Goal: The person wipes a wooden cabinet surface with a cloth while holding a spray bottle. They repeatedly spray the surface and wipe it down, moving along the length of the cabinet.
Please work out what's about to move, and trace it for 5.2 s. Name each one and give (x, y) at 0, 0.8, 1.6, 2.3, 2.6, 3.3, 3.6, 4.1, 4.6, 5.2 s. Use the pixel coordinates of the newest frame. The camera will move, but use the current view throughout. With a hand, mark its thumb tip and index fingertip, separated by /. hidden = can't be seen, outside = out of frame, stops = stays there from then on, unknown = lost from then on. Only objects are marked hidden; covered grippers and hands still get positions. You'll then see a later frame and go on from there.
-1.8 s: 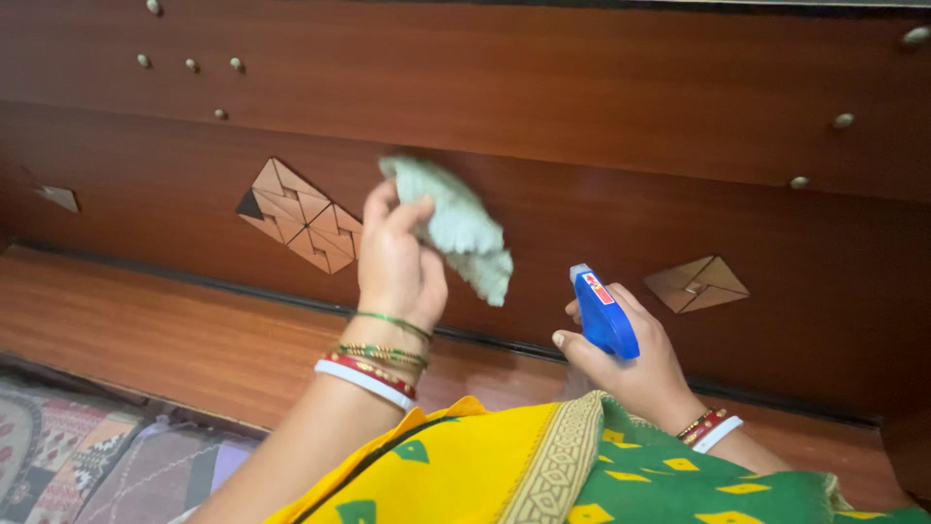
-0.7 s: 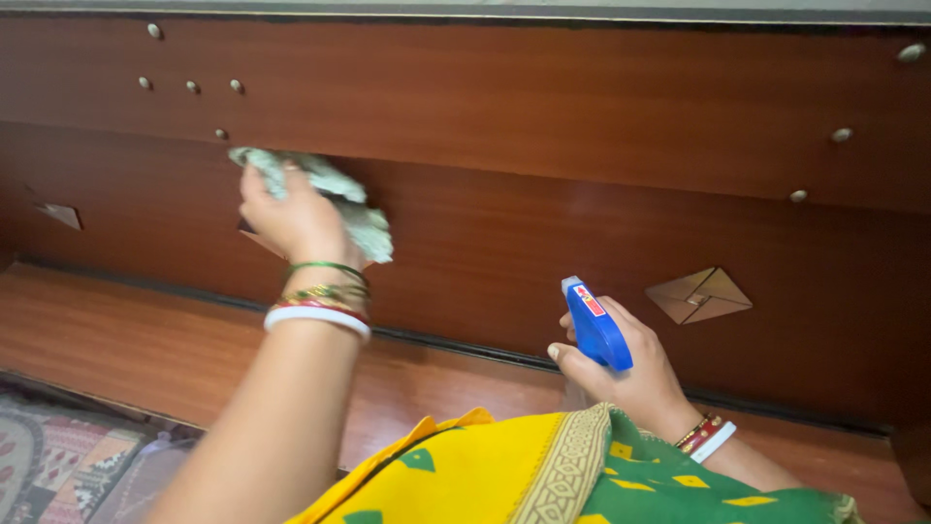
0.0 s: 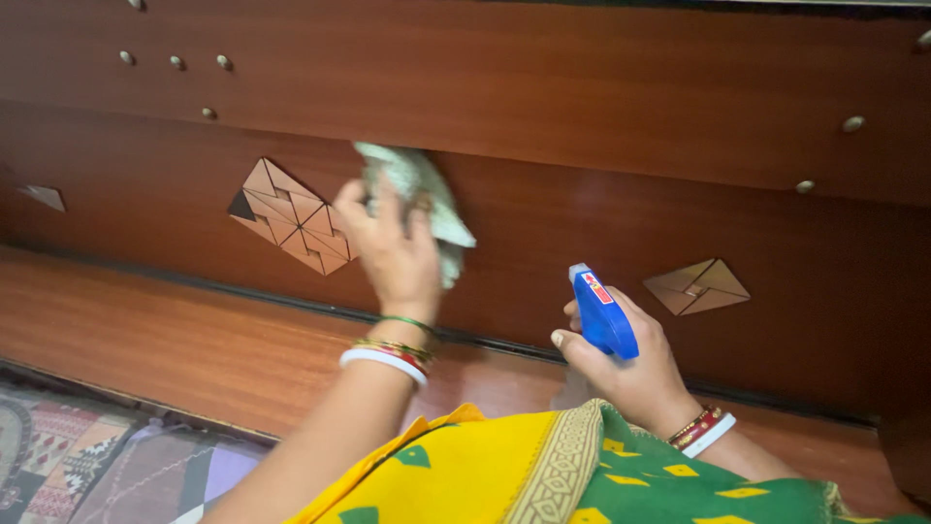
light green cloth: (426, 196) (390, 241) (362, 311) (454, 299) (401, 320) (594, 361) (645, 348) (619, 220) (563, 347) (592, 218)
spray bottle with blue trigger head: (601, 323) (599, 322) (613, 330) (612, 325) (613, 328) (719, 386) (742, 413) (679, 382) (661, 375) (632, 359)
left hand: (419, 207)/(390, 170) (400, 259)/(365, 230) (321, 295)/(303, 285) (440, 297)/(406, 274) (369, 315)/(342, 308) (561, 353)/(573, 347) (618, 337)/(624, 330) (576, 216)/(584, 204) (542, 331)/(540, 322) (556, 192)/(523, 174)
right hand: (561, 339)/(576, 316) (560, 338)/(573, 316) (572, 336)/(587, 316) (570, 332)/(585, 310) (572, 334)/(589, 310) (660, 378)/(677, 356) (682, 410)/(696, 387) (625, 384)/(643, 353) (610, 385)/(623, 352) (585, 370)/(598, 337)

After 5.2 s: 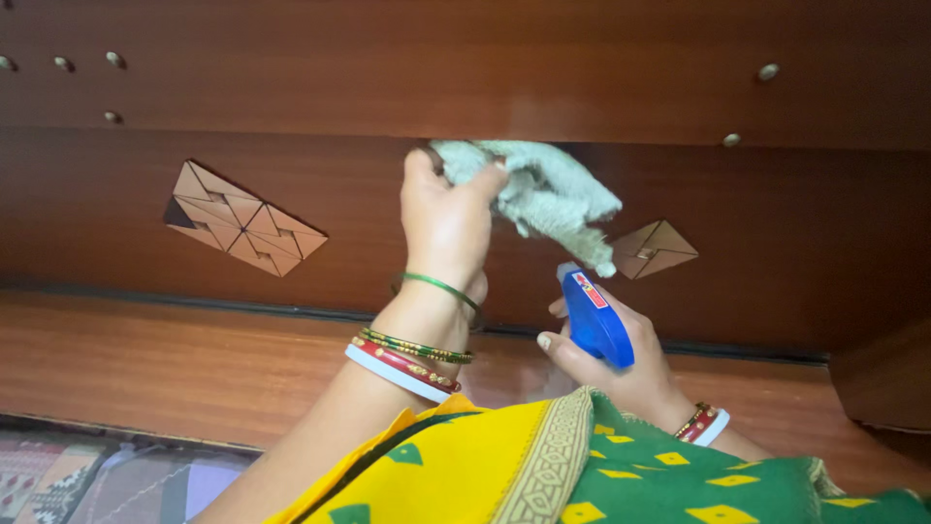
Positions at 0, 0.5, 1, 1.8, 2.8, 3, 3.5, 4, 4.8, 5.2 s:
light green cloth: (541, 191) (470, 324) (480, 191) (444, 256) (300, 214) (291, 205) (421, 204) (342, 309) (384, 280) (324, 331)
spray bottle with blue trigger head: (594, 327) (587, 321) (563, 313) (564, 305) (532, 315) (530, 315) (518, 307) (529, 310) (488, 303) (447, 311)
left hand: (502, 167)/(469, 151) (444, 312)/(427, 302) (446, 165)/(407, 147) (419, 232)/(385, 219) (270, 197)/(217, 175) (255, 184)/(202, 160) (405, 238)/(405, 187) (315, 301)/(278, 286) (376, 295)/(342, 251) (286, 316)/(276, 307)
right hand: (548, 344)/(559, 309) (542, 339)/(554, 312) (517, 325)/(527, 298) (522, 322)/(532, 298) (492, 337)/(504, 309) (488, 337)/(501, 309) (479, 330)/(492, 304) (488, 333)/(502, 307) (453, 325)/(465, 298) (410, 329)/(434, 303)

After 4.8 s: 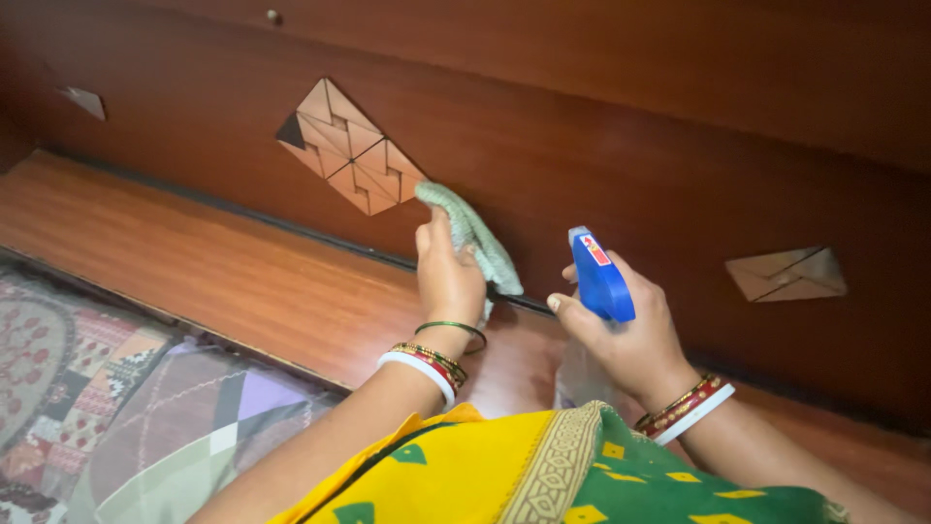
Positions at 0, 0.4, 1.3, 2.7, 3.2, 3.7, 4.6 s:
light green cloth: (474, 240) (388, 275) (589, 327) (395, 335) (281, 324) (287, 326) (433, 395)
spray bottle with blue trigger head: (599, 290) (551, 288) (608, 375) (505, 431) (426, 431) (423, 449) (484, 509)
left hand: (463, 253)/(439, 201) (355, 253)/(346, 242) (576, 373)/(573, 366) (394, 317)/(405, 305) (284, 324)/(277, 302) (295, 332)/(294, 319) (468, 441)/(484, 422)
right hand: (558, 304)/(572, 278) (510, 298)/(536, 276) (573, 392)/(588, 366) (479, 453)/(484, 436) (398, 455)/(409, 458) (395, 466)/(407, 460) (450, 511)/(469, 491)

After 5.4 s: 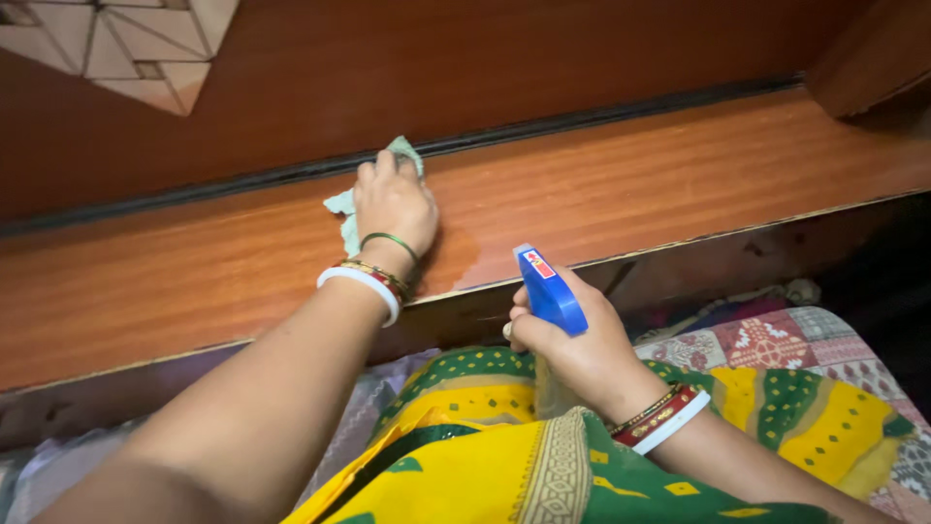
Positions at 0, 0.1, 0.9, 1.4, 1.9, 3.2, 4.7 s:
light green cloth: (364, 196) (387, 189) (496, 247) (184, 322) (156, 255) (323, 258) (553, 244)
spray bottle with blue trigger head: (550, 300) (560, 299) (579, 347) (512, 317) (432, 332) (519, 346) (650, 349)
left hand: (422, 188)/(413, 177) (452, 184)/(444, 169) (542, 290)/(559, 255) (195, 319)/(187, 297) (205, 238)/(194, 230) (333, 235)/(333, 223) (556, 264)/(580, 248)
right hand: (518, 324)/(520, 305) (526, 322)/(528, 303) (532, 370)/(538, 317) (474, 346)/(480, 311) (393, 375)/(406, 333) (483, 379)/(490, 325) (604, 371)/(602, 336)

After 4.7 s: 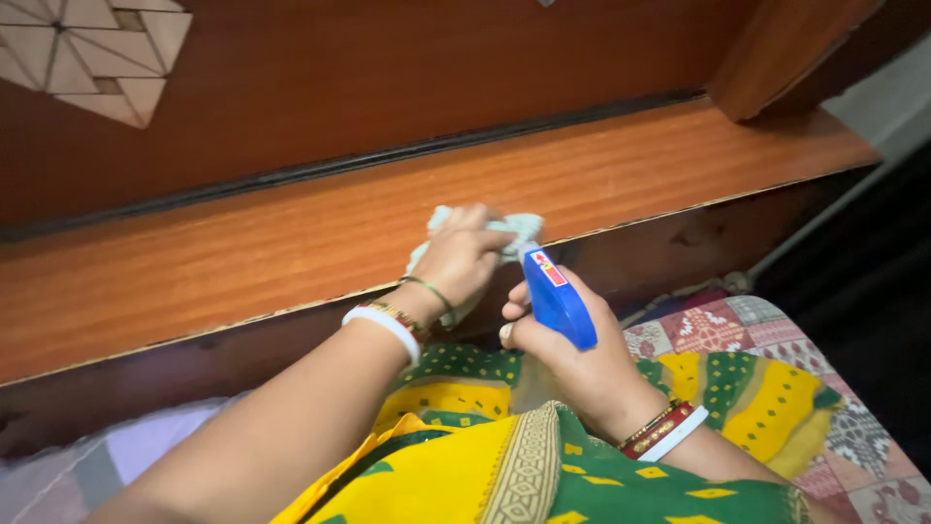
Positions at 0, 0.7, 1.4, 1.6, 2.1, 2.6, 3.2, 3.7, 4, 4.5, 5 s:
light green cloth: (487, 236) (498, 189) (490, 199) (516, 179) (619, 193) (489, 228) (201, 246) (43, 332) (23, 349) (156, 318) (213, 267)
spray bottle with blue trigger head: (556, 307) (591, 284) (611, 282) (627, 273) (637, 262) (559, 275) (403, 259) (265, 309) (245, 331) (269, 325) (297, 309)
left hand: (491, 253)/(512, 238) (513, 202)/(521, 183) (483, 177)/(488, 152) (518, 159)/(528, 145) (618, 217)/(645, 199) (494, 227)/(507, 210) (182, 230)/(188, 211) (14, 314)/(17, 291) outside/(1, 316) (181, 333)/(174, 307) (187, 233)/(182, 228)
right hand: (516, 329)/(517, 301) (554, 298)/(553, 277) (573, 293)/(569, 278) (590, 284)/(584, 270) (599, 270)/(595, 259) (522, 293)/(517, 275) (366, 291)/(374, 259) (249, 355)/(269, 341) (232, 379)/(254, 363) (248, 373)/(259, 337) (271, 352)/(279, 311)

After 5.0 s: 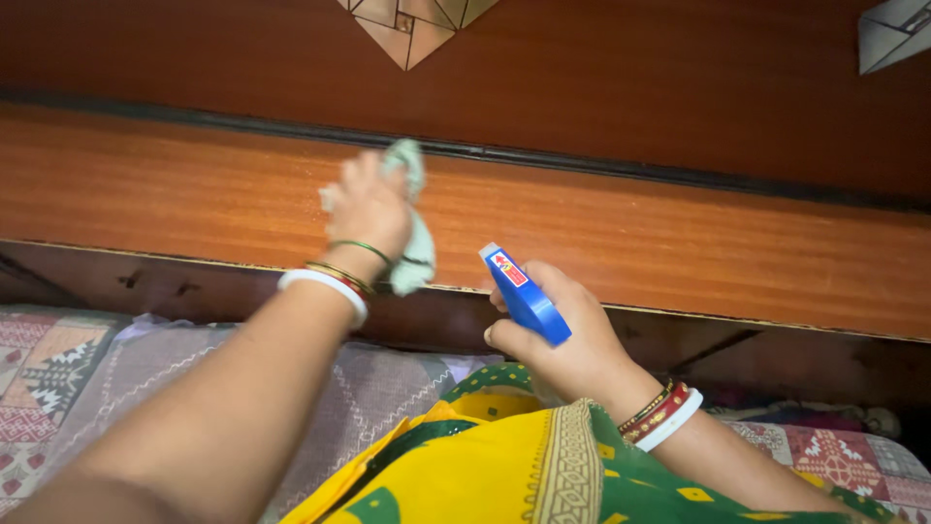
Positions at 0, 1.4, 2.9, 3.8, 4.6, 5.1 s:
light green cloth: (406, 215) (262, 176) (601, 207) (330, 221) (548, 175) (657, 244)
spray bottle with blue trigger head: (527, 301) (503, 292) (582, 332) (588, 357) (630, 332) (649, 355)
left hand: (401, 176)/(391, 169) (248, 148)/(250, 132) (604, 231)/(626, 221) (341, 228)/(345, 202) (565, 193)/(567, 178) (657, 273)/(681, 262)
right hand: (493, 334)/(502, 295) (480, 320)/(489, 291) (549, 351)/(556, 315) (551, 382)/(558, 339) (593, 352)/(597, 313) (611, 376)/(613, 334)

